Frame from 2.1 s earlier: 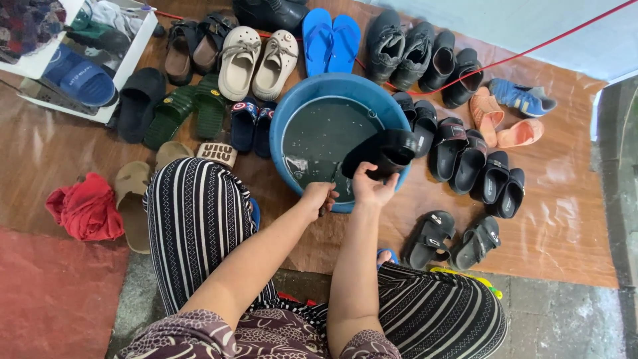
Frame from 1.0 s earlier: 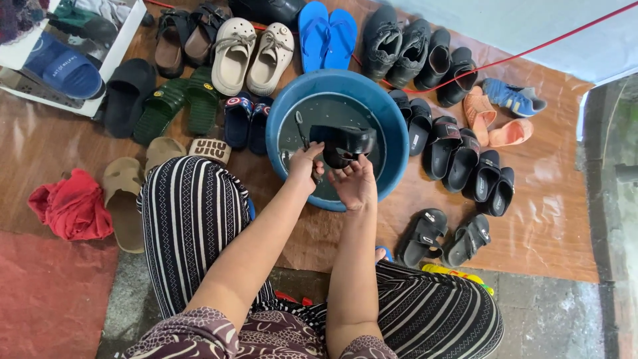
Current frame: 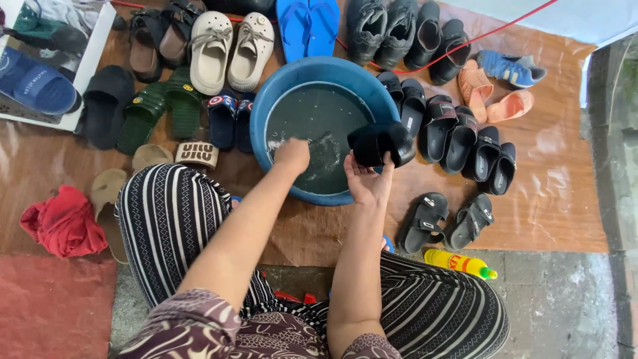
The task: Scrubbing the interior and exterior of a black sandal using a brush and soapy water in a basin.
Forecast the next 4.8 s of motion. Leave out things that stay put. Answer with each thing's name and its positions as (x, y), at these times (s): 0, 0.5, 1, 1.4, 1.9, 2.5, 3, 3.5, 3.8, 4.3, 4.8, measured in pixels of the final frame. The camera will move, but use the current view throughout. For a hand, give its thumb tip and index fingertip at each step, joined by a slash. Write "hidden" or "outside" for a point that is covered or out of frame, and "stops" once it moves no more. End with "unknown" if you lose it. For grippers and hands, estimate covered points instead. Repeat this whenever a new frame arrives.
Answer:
black slide sandal: (381, 144) (361, 135) (363, 134) (365, 135) (373, 134) (366, 140) (358, 137) (354, 138) (356, 138) (351, 142) (361, 138)
dark toothbrush: (303, 150) (356, 132) (353, 135) (351, 134) (299, 152) (317, 117) (353, 137) (350, 136) (356, 140) (339, 134) (340, 131)
left hand: (301, 148)/(302, 157) (336, 149)/(341, 134) (329, 154)/(337, 136) (326, 151)/(334, 137) (292, 158)/(288, 155) (296, 128)/(302, 117) (325, 150)/(340, 134) (325, 153)/(339, 133) (328, 156)/(344, 136) (313, 143)/(327, 131) (308, 148)/(324, 132)
right hand: (391, 153)/(371, 157) (394, 148)/(359, 154) (394, 148)/(360, 153) (395, 149)/(361, 154) (403, 150)/(369, 154) (392, 152)/(362, 157) (378, 148)/(351, 155) (376, 146)/(349, 155) (378, 149)/(352, 157) (365, 147)/(345, 159) (383, 147)/(357, 156)

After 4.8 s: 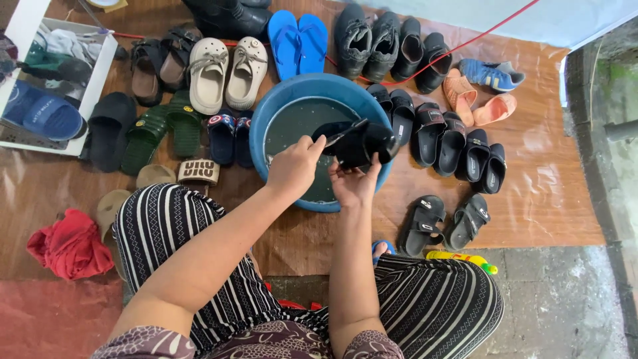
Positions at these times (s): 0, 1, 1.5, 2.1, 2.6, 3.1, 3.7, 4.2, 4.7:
black slide sandal: (357, 144) (371, 138) (373, 140) (376, 141) (380, 143) (381, 144) (382, 142) (386, 141) (385, 151)
dark toothbrush: (337, 138) (320, 132) (312, 133) (308, 141) (315, 139) (324, 136) (321, 130) (321, 137) (323, 121)
left hand: (308, 155)/(322, 140) (300, 152)/(307, 133) (295, 158)/(300, 139) (293, 158)/(295, 145) (296, 162)/(295, 166) (310, 152)/(315, 138) (311, 150)/(313, 134) (315, 158)/(313, 146) (306, 134)/(304, 136)
right hand: (379, 152)/(355, 161) (395, 153)/(365, 157) (399, 154)/(369, 156) (402, 155)/(371, 157) (404, 159)/(375, 160) (405, 160)/(376, 159) (408, 160)/(377, 158) (412, 155)/(381, 157) (404, 166)/(385, 155)

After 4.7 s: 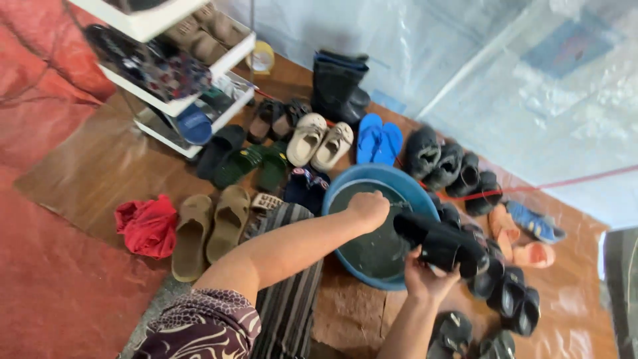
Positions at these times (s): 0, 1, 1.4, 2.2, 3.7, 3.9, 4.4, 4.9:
black slide sandal: (441, 242) (401, 230) (411, 223) (437, 235) (416, 226) (414, 222) (418, 221) (422, 221)
dark toothbrush: (395, 204) (398, 191) (399, 197) (360, 225) (406, 220) (420, 229) stops
left hand: (379, 211)/(375, 212) (377, 194)/(379, 192) (381, 202)/(379, 199) (347, 226)/(343, 231) (394, 225)/(392, 221) (406, 235)/(408, 230) (405, 233)/(405, 229) (403, 235)/(403, 231)
right hand: (458, 259)/(439, 246) (416, 240)/(400, 245) (432, 236)/(405, 235) (451, 250)/(428, 248) (431, 238)/(410, 238) (428, 239)/(409, 237) (436, 240)/(412, 237) (440, 240)/(415, 237)

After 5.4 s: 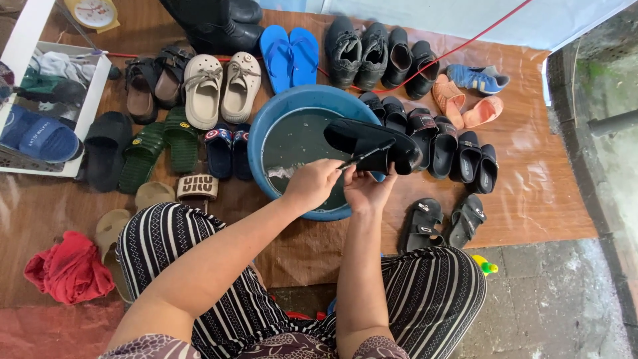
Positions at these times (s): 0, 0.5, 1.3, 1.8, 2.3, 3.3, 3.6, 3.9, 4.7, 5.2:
dark toothbrush: (357, 160) (356, 158) (302, 140) (299, 140) (311, 137) (349, 164) (340, 163) (335, 161) (337, 159) (339, 165)
left hand: (338, 170)/(341, 164) (336, 170)/(338, 163) (290, 152)/(290, 158) (289, 153)/(289, 156) (300, 153)/(297, 157) (328, 178)/(328, 173) (325, 176)/(325, 171) (325, 171)/(324, 167) (326, 170)/(326, 166) (328, 177)/(327, 172)

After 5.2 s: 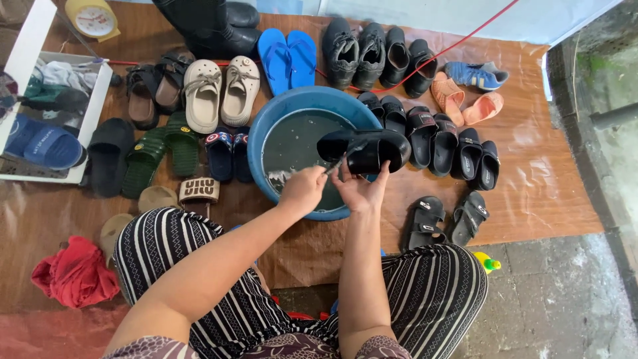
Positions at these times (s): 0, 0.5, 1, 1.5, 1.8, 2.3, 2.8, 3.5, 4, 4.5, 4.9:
black slide sandal: (364, 150) (372, 152) (368, 148) (368, 143) (365, 143) (365, 142) (327, 153) (315, 129) (321, 125) (322, 123) (327, 122)
dark toothbrush: (336, 165) (324, 156) (341, 165) (342, 175) (343, 188) (341, 206) (321, 188) (355, 199) (337, 197) (339, 155) (333, 151)
left hand: (325, 177)/(324, 172) (315, 166)/(318, 168) (341, 176)/(343, 183) (349, 184)/(336, 189) (335, 150)/(315, 165) (350, 162)/(352, 160) (318, 140)/(319, 151) (310, 132)/(301, 120) (326, 92)/(308, 114) (324, 80)/(308, 105) (327, 81)/(311, 108)
right hand: (391, 160)/(362, 164) (394, 160)/(365, 163) (381, 155)/(356, 159) (380, 151)/(358, 158) (380, 153)/(356, 161) (361, 148)/(347, 150) (332, 191)/(330, 183) (370, 206)/(369, 207) (343, 205)/(343, 199) (342, 178)/(343, 157) (332, 175)/(336, 151)

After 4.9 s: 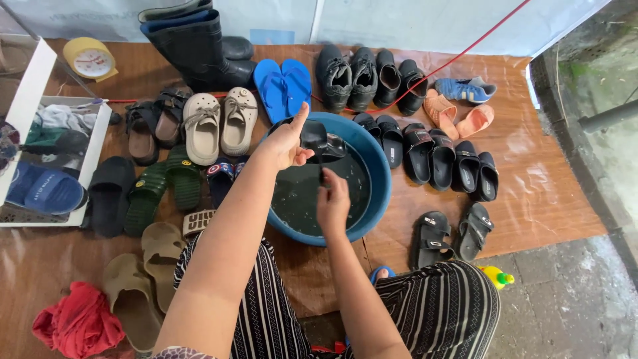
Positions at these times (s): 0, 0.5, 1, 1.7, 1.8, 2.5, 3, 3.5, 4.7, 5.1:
dark toothbrush: (322, 168) (331, 154) (325, 154) (329, 154) (320, 156) (324, 156) (325, 166) (334, 165) (322, 161) (319, 157)
left hand: (309, 102)/(298, 127) (317, 109)/(306, 132) (324, 117)/(306, 135) (298, 144)/(300, 131) (299, 143)/(302, 132) (297, 143)/(303, 131) (292, 147)/(301, 135) (296, 153)/(306, 142) (304, 137)/(299, 138) (308, 139)/(305, 141)
right hand: (324, 190)/(325, 167) (332, 179)/(333, 157) (325, 175)/(324, 153) (332, 176)/(334, 156) (322, 181)/(324, 158) (326, 181)/(328, 159) (327, 179)/(327, 165) (335, 170)/(334, 160) (322, 176)/(321, 166) (319, 175)/(320, 163)

